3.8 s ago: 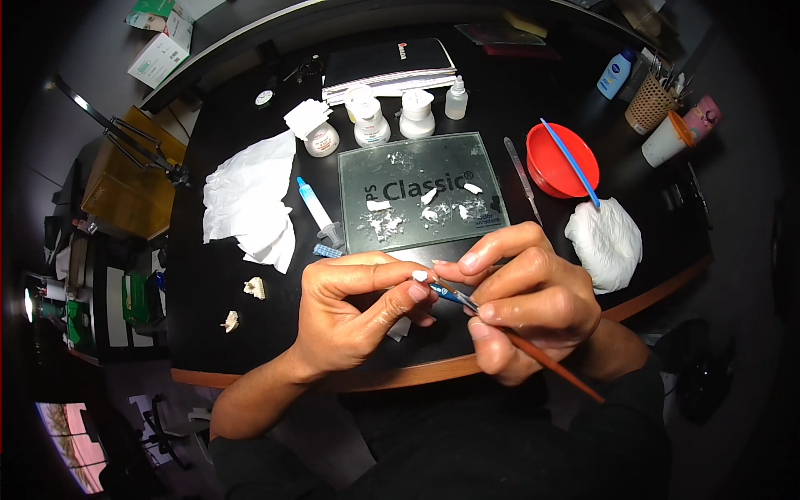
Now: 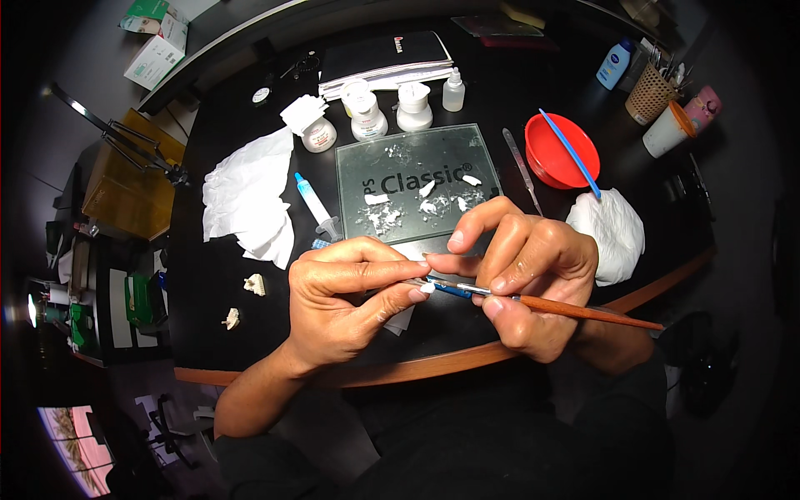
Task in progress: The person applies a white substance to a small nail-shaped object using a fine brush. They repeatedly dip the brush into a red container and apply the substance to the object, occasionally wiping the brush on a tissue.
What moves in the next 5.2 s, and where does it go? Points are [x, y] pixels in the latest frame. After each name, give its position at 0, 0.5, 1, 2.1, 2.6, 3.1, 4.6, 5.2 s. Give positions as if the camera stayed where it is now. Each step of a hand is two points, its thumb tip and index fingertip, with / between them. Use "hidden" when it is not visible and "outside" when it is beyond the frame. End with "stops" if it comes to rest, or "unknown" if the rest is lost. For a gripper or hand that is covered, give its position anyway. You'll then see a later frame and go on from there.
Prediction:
fine brush with wooden handle: [542, 305] [542, 307] hidden [541, 294] [541, 291] stops

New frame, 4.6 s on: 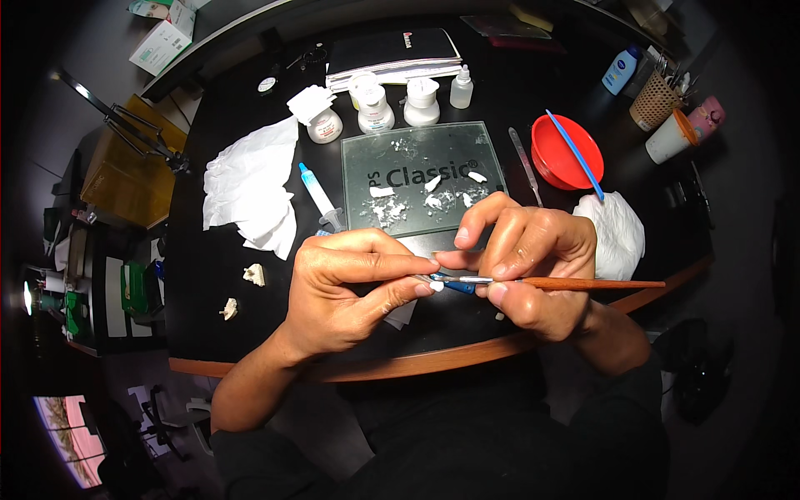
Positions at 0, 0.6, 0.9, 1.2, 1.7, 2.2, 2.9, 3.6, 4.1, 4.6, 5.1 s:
fine brush with wooden handle: [548, 284] [547, 284] [546, 286] [548, 287] [551, 289] [552, 288] [546, 305] [519, 310] [517, 317] [513, 315] [552, 291]
small white dental crown on a thin metal holder: [436, 286] [436, 285] [436, 284] [435, 279] [433, 274] [433, 273] [425, 248] [426, 237] [432, 242] [435, 245] [419, 245]
right hand: [491, 288]/[507, 282] [487, 288]/[508, 282] [486, 290]/[506, 286] [493, 282]/[510, 276] [496, 279]/[511, 274] [497, 279]/[512, 272] [498, 283]/[505, 277] [467, 280]/[476, 277] [471, 288]/[481, 285] [467, 287]/[472, 284] [500, 260]/[507, 253]

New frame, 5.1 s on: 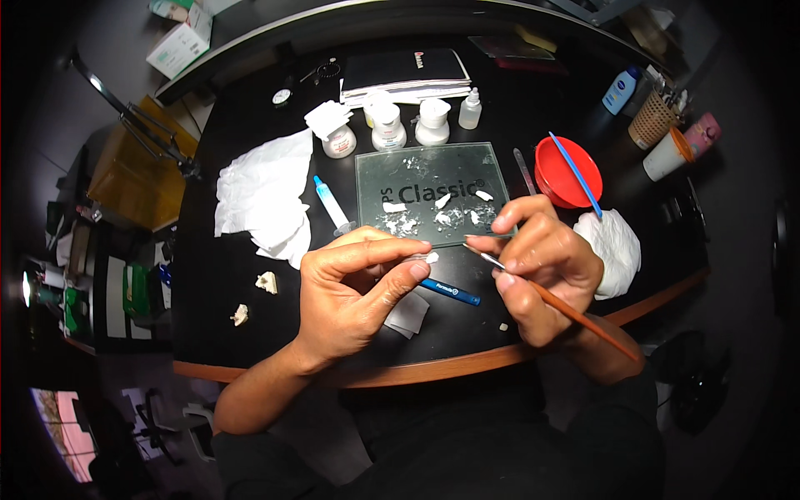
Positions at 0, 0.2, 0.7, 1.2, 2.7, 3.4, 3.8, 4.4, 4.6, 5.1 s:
fine brush with wooden handle: [552, 300] [558, 278] [658, 193] [646, 176] [536, 242] [500, 244] [500, 247] stops
small white dental crown on a thin metal holder: [431, 257] [420, 247] [412, 228] [420, 233] [394, 203] [408, 220] [409, 222] [416, 227] stops
small piece of white tissue: [406, 315] [406, 315] [406, 315] [406, 315] [459, 196] [422, 222] [421, 222] [421, 213] [421, 218] [421, 224]
left hand: [422, 269]/[429, 249] [415, 263]/[420, 241] [410, 246]/[431, 245] [418, 251]/[432, 257] [382, 225]/[390, 234] [399, 245]/[405, 256] [398, 244]/[405, 255] [403, 248]/[406, 257] [403, 249]/[408, 257] [401, 248]/[405, 263]
right hand: [505, 272]/[513, 265] [511, 248]/[525, 240] [620, 169]/[619, 162] [613, 165]/[614, 172] [466, 214]/[483, 216] [433, 238]/[447, 232] [432, 242]/[447, 238] [430, 225]/[448, 218] [427, 234]/[442, 228] [430, 240]/[441, 231]

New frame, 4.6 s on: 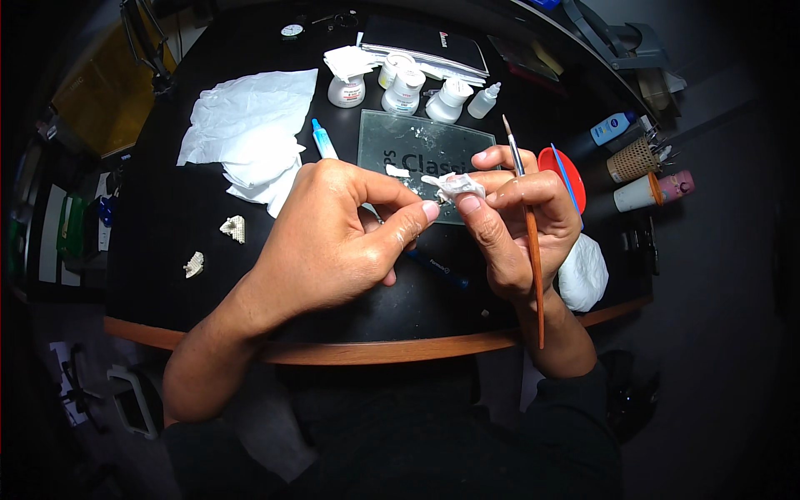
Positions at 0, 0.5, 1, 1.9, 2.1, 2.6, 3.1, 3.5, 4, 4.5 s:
fine brush with wooden handle: [531, 231] [532, 233] [544, 230] [480, 327] [509, 342] [554, 293] [553, 290] [552, 293] [553, 294] [554, 300]
small white dental crown on a thin metal holder: [444, 195] [445, 196] [438, 194] [449, 228] [447, 227] [453, 247] [452, 255] stops
small piece of white tissue: [459, 186] [457, 192] [476, 182] [420, 283] stops
left hand: [427, 214]/[423, 225] [427, 212]/[419, 230] [422, 207]/[417, 217] [432, 232]/[443, 223] [432, 233]/[443, 224] [446, 249]/[449, 242] [447, 259]/[447, 252] [439, 260]/[442, 253] stops
right hand: [462, 204]/[484, 201] [463, 210]/[484, 204] [487, 197]/[506, 192] [457, 319]/[452, 306] [465, 322]/[458, 316] [508, 275]/[532, 262] [504, 273]/[526, 268] stops

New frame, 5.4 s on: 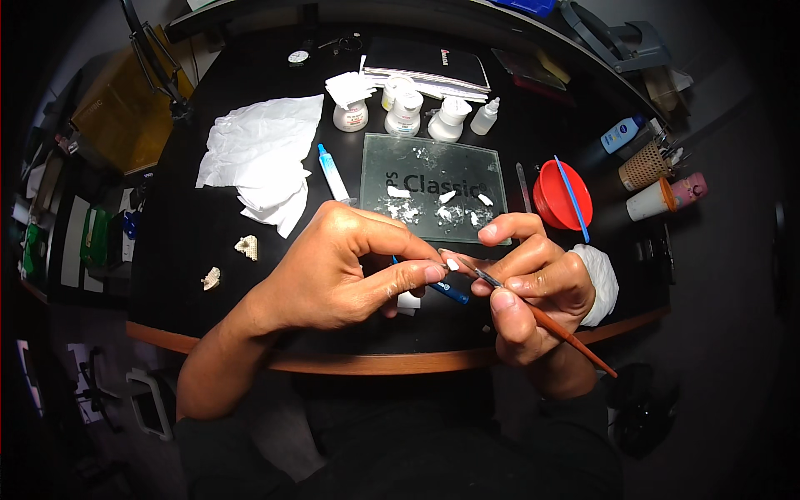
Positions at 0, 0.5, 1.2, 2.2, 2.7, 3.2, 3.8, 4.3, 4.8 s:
small white dental crown on a thin metal holder: [451, 265] [452, 264] [452, 262] [450, 266] [444, 283] [445, 281] [443, 293] stops
left hand: [435, 274]/[439, 270] [431, 272]/[435, 274] [432, 272]/[435, 272] [436, 272]/[444, 266] [429, 284]/[441, 273] [433, 282]/[445, 272] [431, 292]/[443, 276] stops
right hand: [492, 289]/[513, 287] [486, 290]/[508, 288] [487, 296]/[505, 293] [487, 306]/[509, 300] [483, 312]/[506, 306] [488, 308]/[509, 300] [498, 308]/[517, 309] [498, 296]/[516, 294] [498, 296]/[514, 295]

